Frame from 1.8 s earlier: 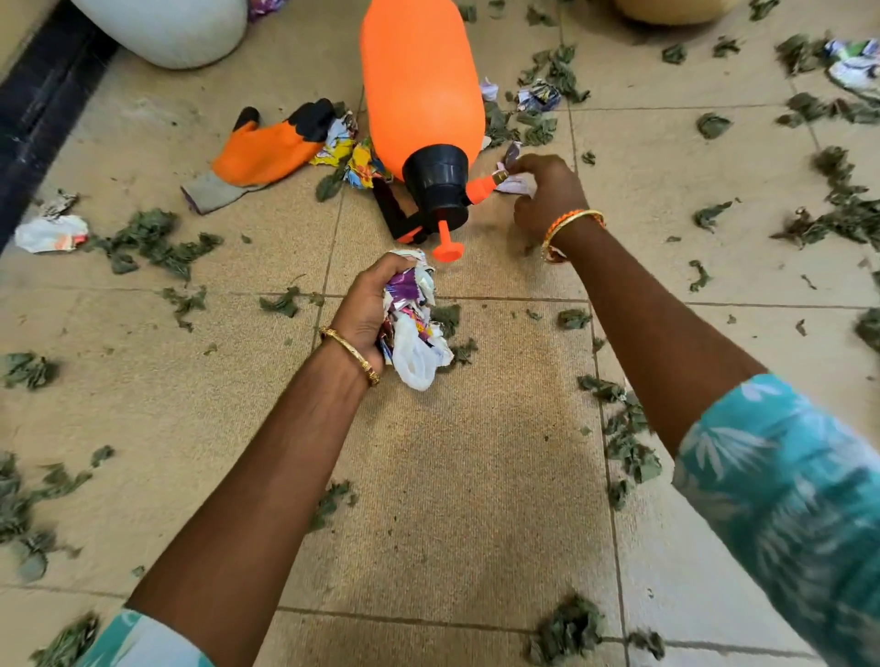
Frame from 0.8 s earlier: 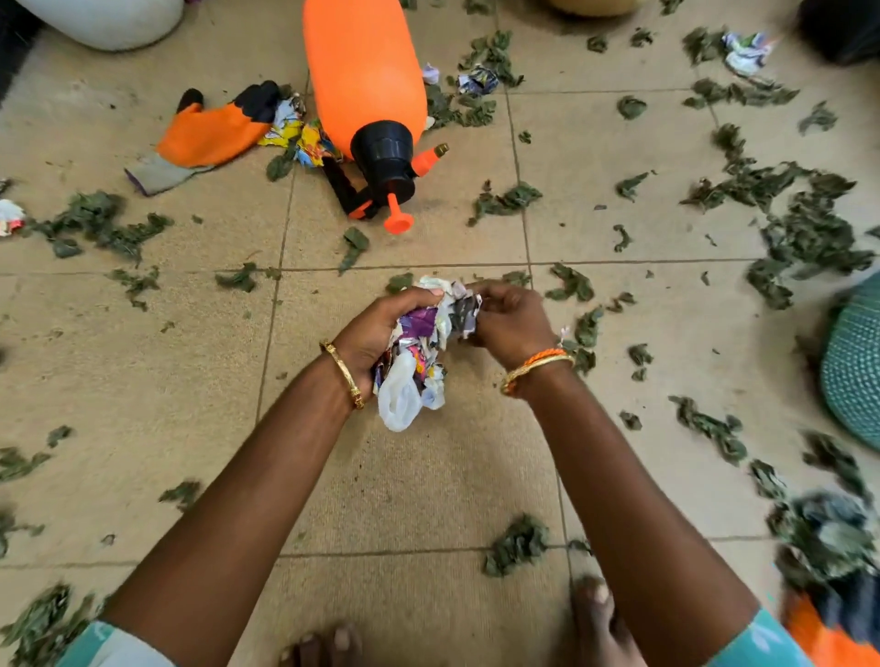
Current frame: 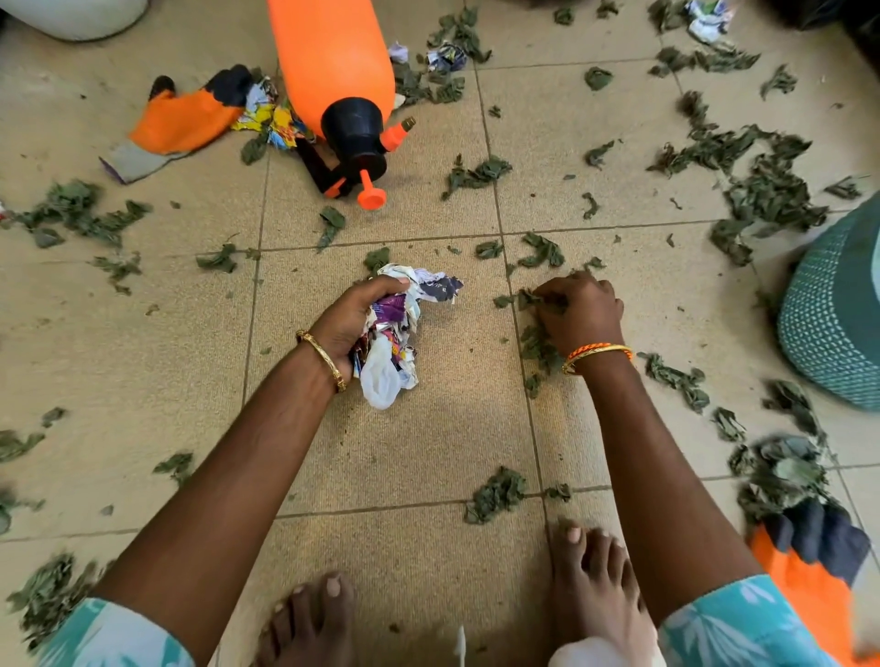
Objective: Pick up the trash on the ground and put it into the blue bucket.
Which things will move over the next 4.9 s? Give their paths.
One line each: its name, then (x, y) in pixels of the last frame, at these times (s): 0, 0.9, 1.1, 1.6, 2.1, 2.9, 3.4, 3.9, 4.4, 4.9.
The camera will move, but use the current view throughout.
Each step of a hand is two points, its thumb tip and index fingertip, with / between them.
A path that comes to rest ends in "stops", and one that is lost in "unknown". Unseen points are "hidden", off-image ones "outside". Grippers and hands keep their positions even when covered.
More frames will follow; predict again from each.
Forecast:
bundle of crumpled wrappers: (393, 330) (377, 347) (334, 366) (223, 291) (209, 262) (208, 263) (220, 260) (240, 247) (302, 173) (277, 158)
orange pump sprayer: (334, 69) (334, 69) (334, 69) (314, 59) (337, 53) (425, 20) outside outside outside outside
crumpled cream paper: hidden hidden hidden hidden hidden (358, 87) (380, 86) (348, 99) hidden hidden
left hand: (411, 285)/(422, 298) (396, 279)/(418, 293) (344, 286)/(371, 284) (206, 237)/(241, 243) (203, 205)/(224, 218) (199, 210)/(228, 222) (215, 196)/(238, 226) (250, 183)/(273, 207) (311, 106)/(325, 136) (270, 97)/(285, 115)
right hand: (543, 303)/(538, 288) (413, 279)/(411, 274) (339, 304)/(337, 297) (323, 196)/(331, 155) (368, 202)/(376, 169) (419, 138)/(434, 123) (373, 117)/(369, 98) (361, 107)/(363, 98) (335, 142)/(333, 128) (414, 60)/(440, 31)

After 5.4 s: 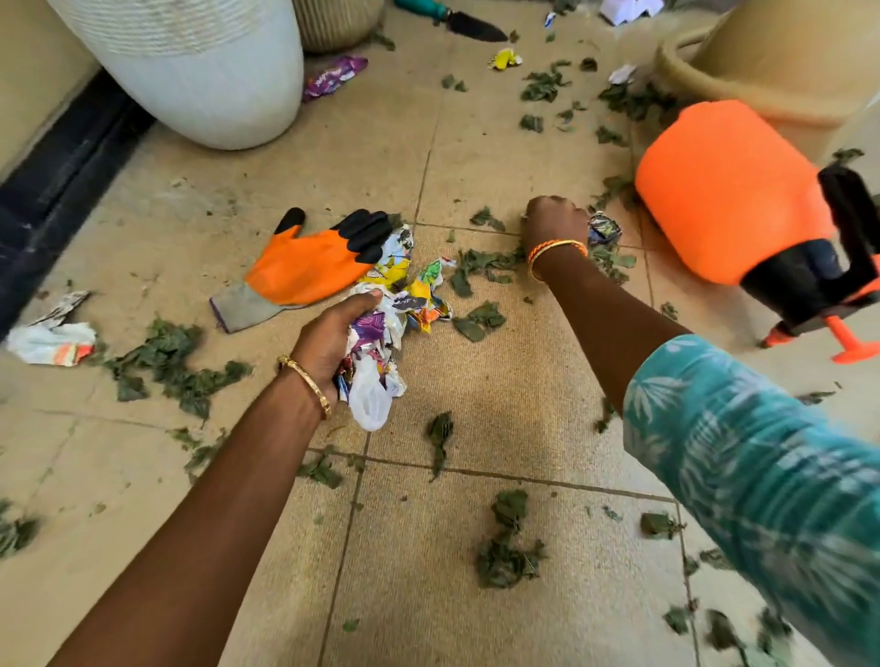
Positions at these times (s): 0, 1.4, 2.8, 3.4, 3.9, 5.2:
bundle of crumpled wrappers: (373, 355) (425, 355) (402, 409) (342, 423) (341, 415) (219, 383)
orange and black gardening glove: (305, 265) (305, 265) (305, 265) (305, 265) (305, 265) (249, 174)
crumpled dark blue wrapper: (602, 230) (591, 221) (441, 360) hidden hidden hidden
multicoloured crumpled wrapper: (426, 293) (426, 293) (426, 293) (455, 263) (385, 369) hidden
left hand: (385, 298)/(393, 303) (448, 299)/(461, 312) (412, 363)/(434, 364) (341, 368)/(369, 374) (337, 374)/(361, 379) (218, 329)/(251, 344)
right hand: (544, 214)/(539, 212) (604, 229)/(618, 214) (440, 360)/(431, 359) (467, 270)/(462, 264) (387, 359)/(384, 366) (342, 214)/(315, 196)

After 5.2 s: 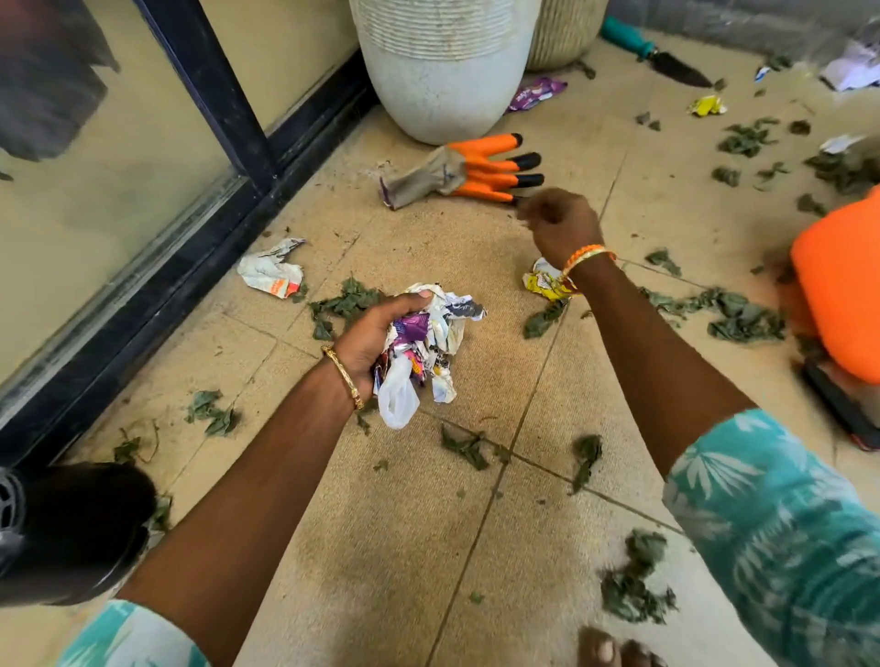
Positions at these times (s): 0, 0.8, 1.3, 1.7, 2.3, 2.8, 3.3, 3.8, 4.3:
bundle of crumpled wrappers: (421, 349) (442, 390) (449, 404) (447, 407) (405, 416) (296, 530) (222, 490) (229, 472) outside
orange and black gardening glove: (461, 172) (454, 213) stops
yellow and white wrapper: (545, 282) (571, 299) (491, 347) hidden hidden hidden hidden hidden hidden
white and pale blue wrapper: (579, 273) (579, 273) (579, 273) (565, 289) (510, 285) (310, 423) (206, 411) (192, 399) outside
white wrapper with orange patch: (271, 272) (271, 272) (271, 272) (271, 272) (271, 272) (271, 272) (271, 272) (241, 296) outside
left hand: (435, 304)/(454, 323) (460, 351)/(469, 356) (476, 378)/(483, 360) (471, 376)/(470, 374) (410, 378)/(433, 379) (307, 484)/(332, 474) (228, 452)/(254, 446) (217, 438)/(256, 425) unknown
right hand: (540, 226)/(520, 205) (578, 294)/(573, 288) (501, 357)/(487, 348) (581, 300)/(580, 292) (503, 257)/(503, 260) (310, 402)/(307, 399) (274, 309)/(268, 302) (251, 303)/(243, 291) (52, 276)/(68, 345)

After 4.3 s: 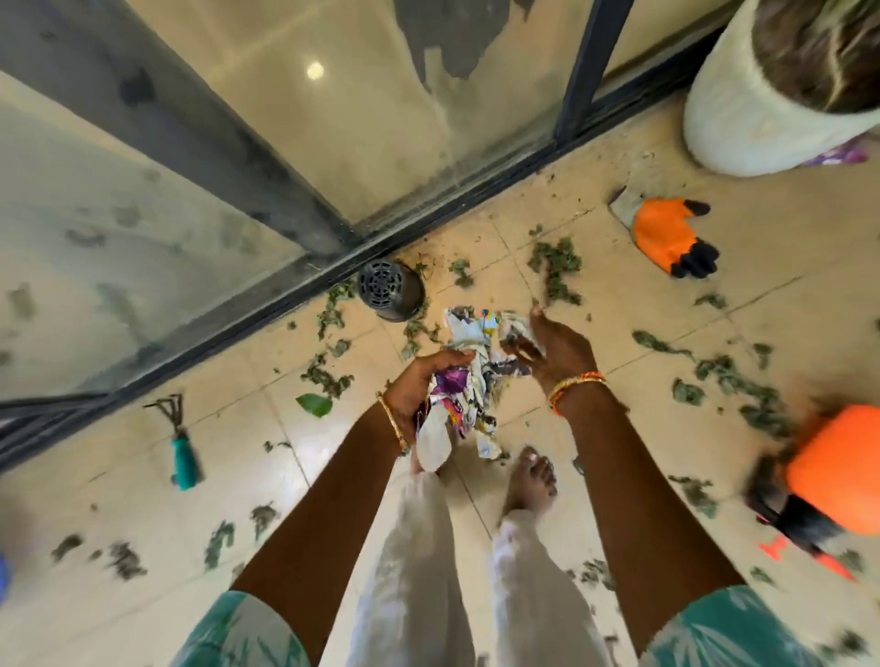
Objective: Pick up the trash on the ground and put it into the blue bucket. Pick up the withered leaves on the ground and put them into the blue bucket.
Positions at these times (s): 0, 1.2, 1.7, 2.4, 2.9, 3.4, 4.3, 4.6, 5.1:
bundle of crumpled wrappers: (465, 385) outside outside outside outside outside hidden hidden hidden
white and pale blue wrapper: (470, 327) outside outside outside hidden hidden hidden hidden hidden
white wrapper with orange patch: (518, 334) hidden hidden hidden outside hidden hidden hidden hidden
left hand: (473, 364)/(483, 365) outside outside outside outside outside outside outside outside
right hand: (528, 315)/(517, 326) outside outside outside outside outside outside outside unknown

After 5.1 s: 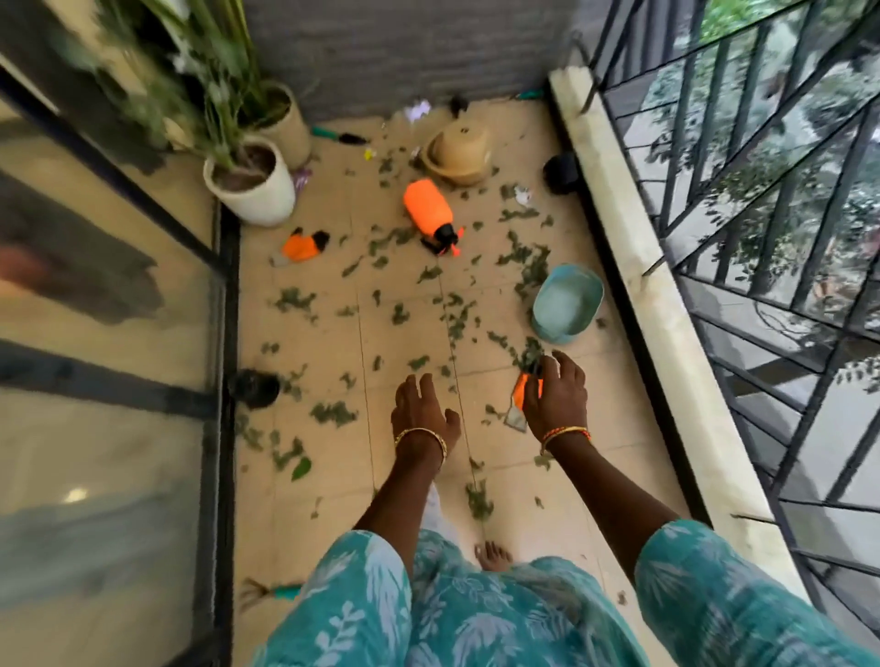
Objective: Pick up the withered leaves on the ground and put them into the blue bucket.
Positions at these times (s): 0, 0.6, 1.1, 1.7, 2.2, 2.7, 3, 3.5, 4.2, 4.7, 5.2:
white wrapper with green print: (523, 197) (523, 197) (523, 197) (523, 197) (523, 197) (520, 198) (531, 169) (506, 127) (465, 126) (451, 121) (436, 113)
small printed paper scrap: hidden hidden hidden hidden (481, 147) (481, 147) (481, 147) (481, 148) (480, 149) (483, 152) (449, 111)
left hand: (447, 407)/(422, 373) (424, 191)/(414, 150) (456, 75)/(447, 45) (467, 42)/(463, 27) (501, 117)/(502, 113) (517, 174)/(518, 171) (534, 154)/(526, 166) (507, 122)/(505, 118) (467, 121)/(466, 121) (449, 117)/(451, 116) (439, 103)/(440, 104)
right hand: (532, 381)/(542, 365) (499, 170)/(515, 165) (527, 53)/(542, 48) (542, 54)/(554, 52) (530, 152)/(534, 152) (526, 196)/(530, 193) (535, 168)/(538, 169) (515, 132)/(514, 130) (480, 146)/(481, 144) (487, 146)/(488, 145) (449, 112)/(451, 110)

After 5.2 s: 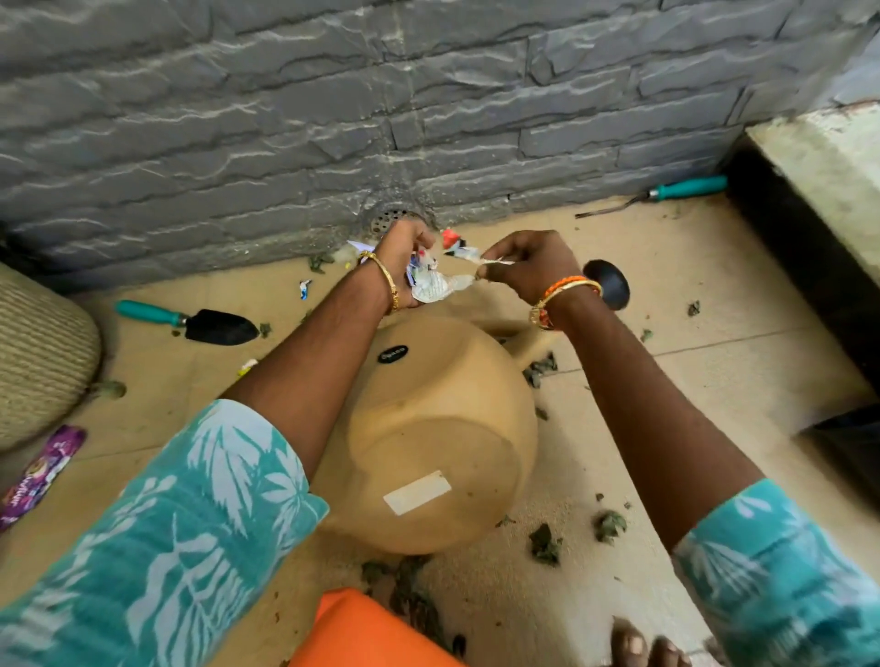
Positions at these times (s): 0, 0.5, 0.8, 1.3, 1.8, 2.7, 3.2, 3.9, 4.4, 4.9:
white wrapper with green print: (432, 276) (352, 284) (262, 310) (250, 323) (192, 344) (120, 529) (140, 527) (184, 445) (197, 460) (159, 484)
lavender folded paper: (362, 249) (362, 249) (383, 245) (351, 258) (223, 298) (125, 484) (138, 480) (195, 421) (206, 440) (160, 466)
small yellow wrapper: (247, 367) (247, 367) (247, 367) (247, 367) (247, 367) (233, 388) (117, 451) (175, 422) (181, 433) (128, 467)
tiny blue and white scrap: (304, 289) (304, 289) (304, 289) (304, 289) (304, 289) (304, 289) (304, 289) (304, 289) (223, 362) (127, 450)
left hand: (440, 246)/(445, 249) (345, 282)/(337, 269) (253, 305)/(262, 288) (253, 298)/(251, 313) (190, 305)/(206, 312) (108, 495)/(120, 482) (116, 491)/(124, 487) (169, 399)/(171, 414) (176, 420)/(178, 421) (100, 453)/(127, 450)
right hand: (476, 274)/(484, 266) (406, 243)/(407, 247) (394, 286)/(367, 274) (332, 249)/(323, 242) (223, 302)/(216, 295) (243, 382)/(239, 367) (111, 465)/(121, 449) (230, 301)/(253, 282) (278, 296)/(280, 286) (135, 455)/(122, 452)

